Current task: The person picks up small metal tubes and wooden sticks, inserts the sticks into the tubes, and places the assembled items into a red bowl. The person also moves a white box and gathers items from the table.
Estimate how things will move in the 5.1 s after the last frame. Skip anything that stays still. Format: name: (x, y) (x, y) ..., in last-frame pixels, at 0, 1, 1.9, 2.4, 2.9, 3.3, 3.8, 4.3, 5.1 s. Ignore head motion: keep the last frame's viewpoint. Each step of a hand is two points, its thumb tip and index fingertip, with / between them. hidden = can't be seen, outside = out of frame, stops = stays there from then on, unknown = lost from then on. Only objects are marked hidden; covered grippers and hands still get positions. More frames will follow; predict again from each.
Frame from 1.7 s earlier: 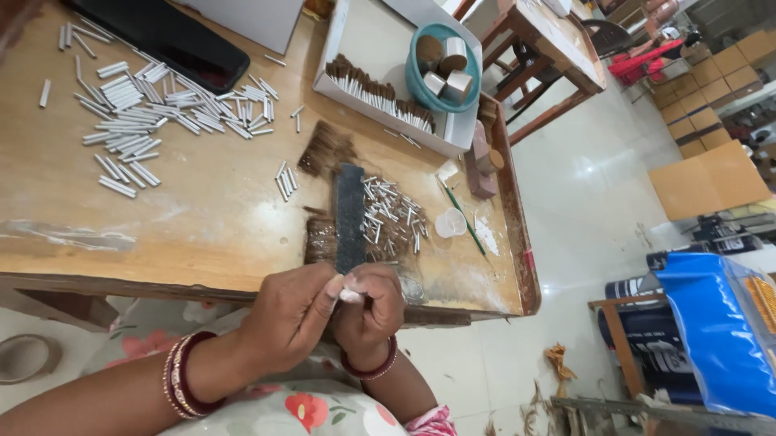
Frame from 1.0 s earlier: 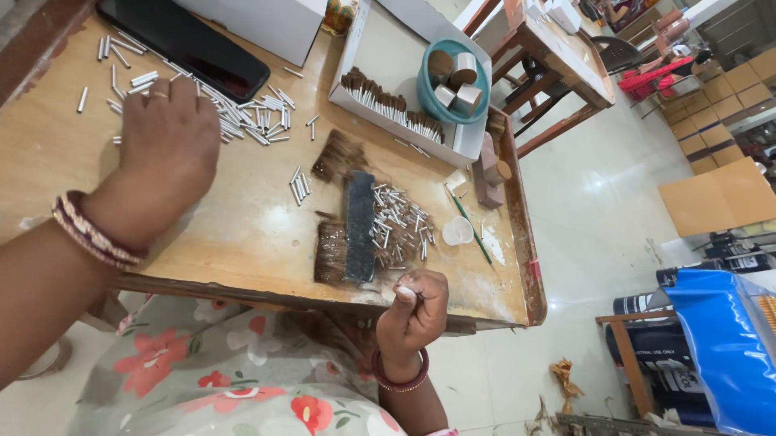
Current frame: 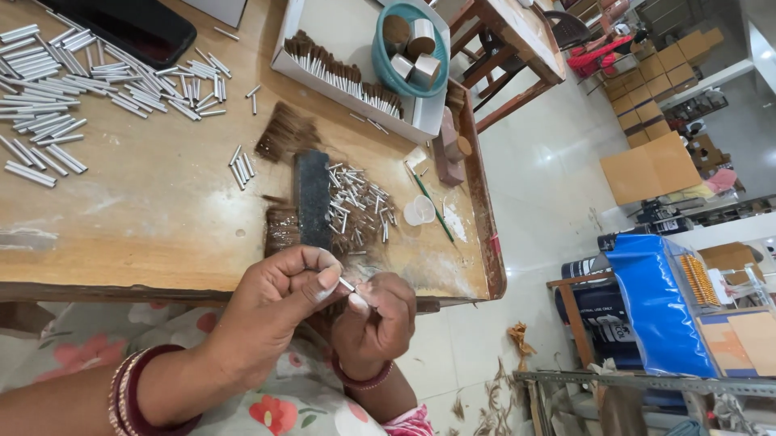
thin tuft of brown bristles: hidden hidden hidden hidden hidden (334, 281) (320, 295) (317, 291) (365, 281)
left hand: (328, 274)/(337, 274) (333, 295)/(342, 294) (291, 281)/(293, 195) (275, 238)/(243, 171) (279, 280)/(276, 256) (292, 280)/(283, 254) (311, 301)/(303, 296) (314, 296)/(304, 302) (129, 118)/(133, 112)
right hand: (365, 294)/(376, 289) (350, 294)/(359, 294) (358, 248)/(369, 235) (307, 273)/(315, 263) (293, 269)/(298, 258) (335, 281)/(344, 269) (338, 296)/(331, 290) (314, 303)/(323, 286) (370, 282)/(375, 275)

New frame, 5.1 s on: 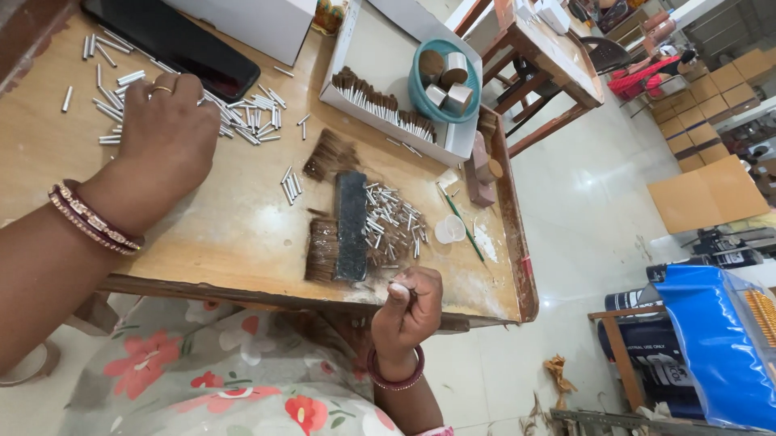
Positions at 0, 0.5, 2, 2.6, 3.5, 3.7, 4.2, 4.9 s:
red plastic bowl of metal tubes: hidden hidden hidden outside outside outside (394, 27) (399, 38)
white cardboard box lid: (249, 22) (249, 22) (249, 22) (249, 22) (249, 22) (249, 22) (249, 22) outside
small metal tube: hidden (371, 270) (365, 295) hidden hidden hidden hidden hidden
thin tuft of brown bristles: (393, 283) (383, 279) (370, 298) hidden hidden hidden hidden hidden
left hand: (198, 132)/(201, 127) (358, 259)/(362, 262) (352, 291)/(358, 292) (264, 137)/(251, 90) outside (212, 5)/outside (212, 13)/outside (206, 10)/outside
right hand: (398, 284)/(403, 279) (393, 285)/(388, 280) (370, 290)/(377, 291) (417, 220)/(437, 195) outside (408, 15)/(420, 9) (399, 76)/(411, 65) (297, 7)/outside

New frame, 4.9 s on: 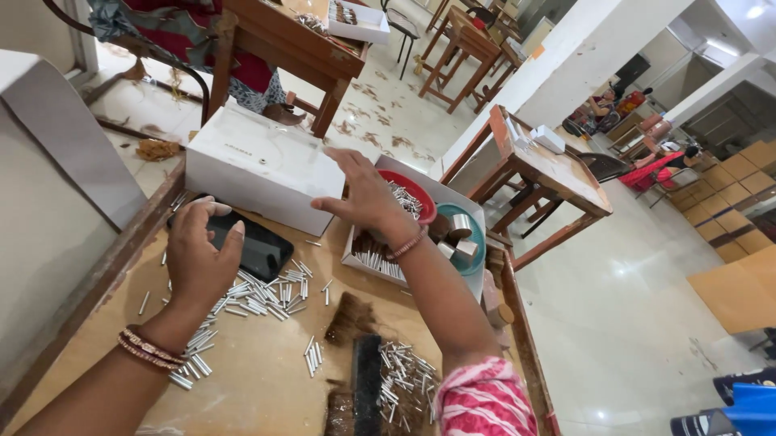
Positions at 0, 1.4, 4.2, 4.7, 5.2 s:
white cardboard box lid: (264, 166) (276, 152) (346, 179) stops
bunch of metal tubes with bristles: (407, 383) (407, 383) (410, 366) (434, 360) (463, 275)
right hand: (314, 204)/(328, 150) (311, 188)/(323, 126) (410, 392)/(412, 364) (433, 378)/(432, 358) (454, 289)/(457, 269)

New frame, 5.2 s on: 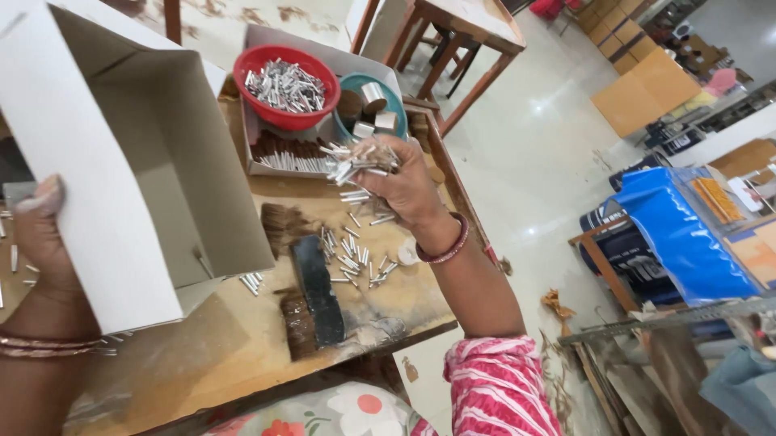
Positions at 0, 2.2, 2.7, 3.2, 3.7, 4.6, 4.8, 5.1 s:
white cardboard box base: (133, 170) hidden (102, 161) (149, 184) (94, 148) outside outside outside
bunch of metal tubes with bristles: (361, 161) hidden (149, 211) (169, 225) (163, 201) hidden hidden hidden
right hand: (353, 179)/(352, 156) (347, 294)/(355, 240) (361, 317)/(362, 292) (360, 334)/(379, 328) (355, 163)/(344, 188) (249, 232)/(256, 212) (252, 224)/(256, 217) (251, 232)/(253, 226)

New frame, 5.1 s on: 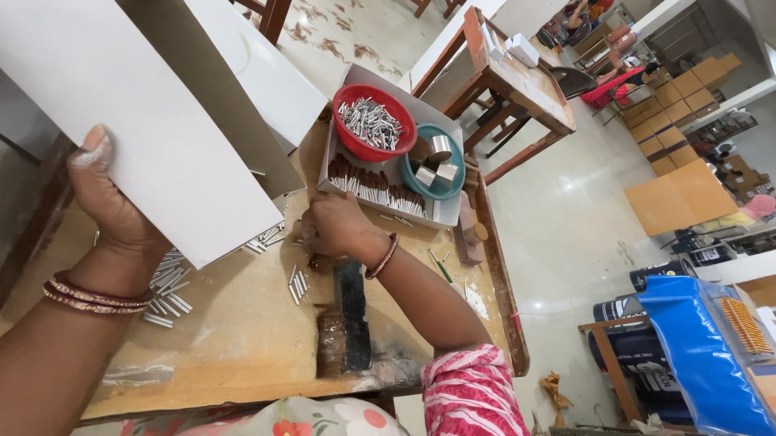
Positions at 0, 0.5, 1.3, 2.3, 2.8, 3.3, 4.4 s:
white cardboard box lid: (269, 75) (269, 75) (215, 48) outside (227, 1) (228, 56) (209, 127)
white cardboard box base: (158, 109) (159, 109) (390, 27) (229, 44) (259, 129) (263, 150) hidden
bunch of metal tubes with bristles: hidden hidden (428, 59) (275, 54) hidden hidden hidden
left hand: (101, 138)/(147, 100) (115, 142)/(161, 110) (224, 112)/(260, 29) outside (271, 91)/outside (271, 133)/(323, 22) unknown
right hand: (312, 245)/(315, 240) (306, 155)/(315, 139) (443, 112)/(446, 104) (304, 96)/(294, 88) (318, 155)/(324, 128) (425, 223)/(434, 209) (321, 295)/(315, 264)

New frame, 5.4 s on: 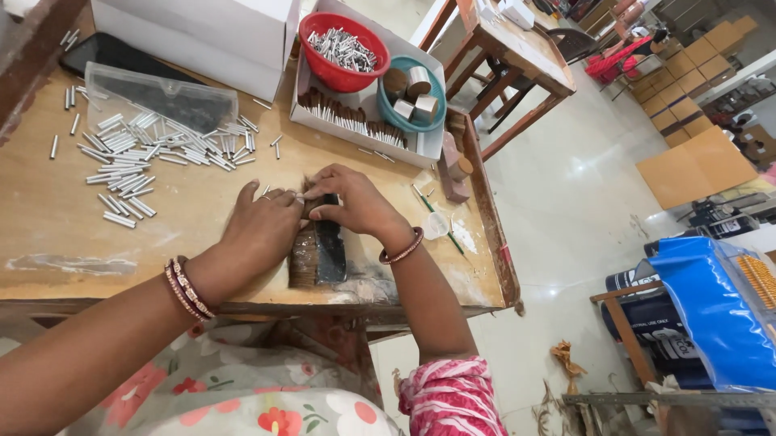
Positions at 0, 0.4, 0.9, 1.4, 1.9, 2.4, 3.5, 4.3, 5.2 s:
loose bunch of brown bristles: (309, 203) (308, 208) (304, 206) (302, 212) (302, 213) (296, 221) (298, 233) stops
clear plastic case: (161, 103) (161, 103) (161, 103) (161, 103) (161, 103) (161, 103) (161, 103) (161, 103) (129, 113)
left hand: (297, 223)/(296, 210) (298, 221)/(300, 206) (304, 198)/(297, 194) (293, 219)/(294, 220) (287, 216)/(290, 219) (292, 215)/(293, 204) (298, 280)/(271, 190) (273, 211)/(276, 191) (240, 153)/(243, 140)
right hand: (315, 219)/(307, 196) (352, 254)/(355, 251) (420, 254)/(424, 235) (299, 193)/(310, 172) (322, 186)/(320, 178) (440, 258)/(442, 241) (362, 277)/(365, 256) (359, 300)/(361, 291) (393, 358)/(398, 345)

